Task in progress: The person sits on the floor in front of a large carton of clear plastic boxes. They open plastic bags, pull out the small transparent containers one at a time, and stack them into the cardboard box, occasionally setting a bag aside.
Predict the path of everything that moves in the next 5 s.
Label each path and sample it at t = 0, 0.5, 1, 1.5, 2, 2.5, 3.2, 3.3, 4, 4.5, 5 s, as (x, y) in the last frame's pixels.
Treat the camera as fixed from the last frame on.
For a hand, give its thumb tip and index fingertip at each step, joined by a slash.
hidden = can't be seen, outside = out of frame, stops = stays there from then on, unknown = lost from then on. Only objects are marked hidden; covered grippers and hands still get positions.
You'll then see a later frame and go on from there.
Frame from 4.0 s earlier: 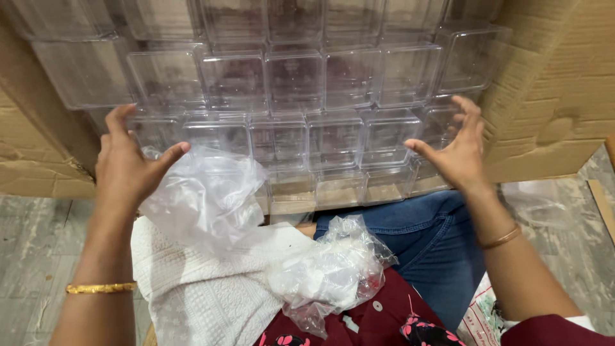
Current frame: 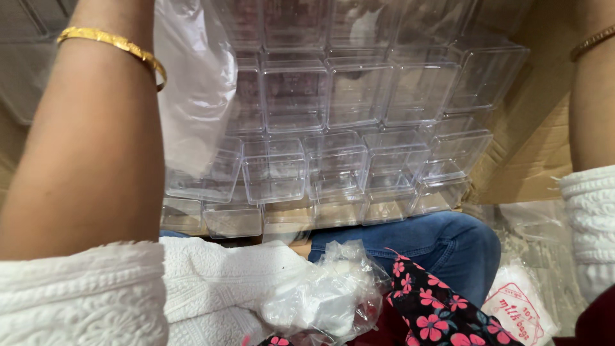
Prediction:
translucent plastic bag: hidden hidden hidden (127, 198) (63, 215) (292, 311) (299, 340) (299, 341) (264, 320) (308, 317) (307, 324)
clear plastic box: hidden hidden hidden (90, 71) (40, 65) (326, 235) (322, 269) (322, 273) (265, 246) (327, 233) (334, 236)
row of clear plastic boxes: hidden hidden hidden (334, 75) (348, 109) stops
clear plastic lid: hidden hidden hidden hidden hidden hidden hidden hidden (479, 253) (348, 236) (356, 238)

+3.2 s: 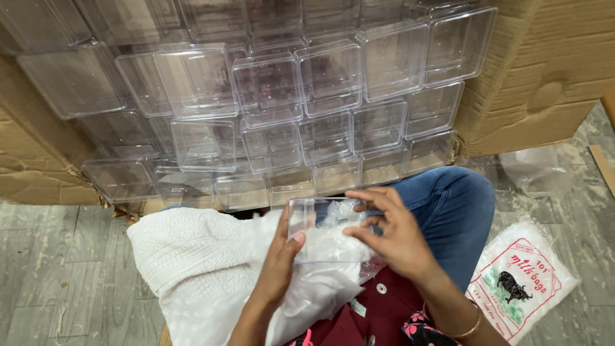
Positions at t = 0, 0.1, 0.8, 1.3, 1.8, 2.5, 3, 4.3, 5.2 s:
translucent plastic bag: (312, 293) (313, 295) (278, 273) (317, 268) (316, 274) (322, 273) (326, 277) (337, 286) (313, 255)
clear plastic box: (327, 229) (327, 232) (272, 209) (327, 194) (332, 193) (333, 194) (334, 198) (337, 207) (363, 147)
clear plastic lid: hidden hidden (458, 183) (347, 195) (352, 192) (349, 195) (352, 197) (358, 209) hidden
left hand: (300, 234)/(294, 200) (305, 236)/(292, 201) (257, 214)/(266, 182) (296, 192)/(306, 166) (313, 193)/(317, 169) (313, 189)/(319, 168) (331, 204)/(314, 162) (358, 245)/(356, 187) (310, 183)/(297, 158)
right hand: (348, 232)/(348, 199) (357, 226)/(355, 202) (482, 159)/(487, 150) (351, 232)/(358, 180) (346, 238)/(354, 149) (342, 243)/(351, 154) (346, 241)/(349, 155) (360, 253)/(354, 165) (337, 175)/(381, 107)

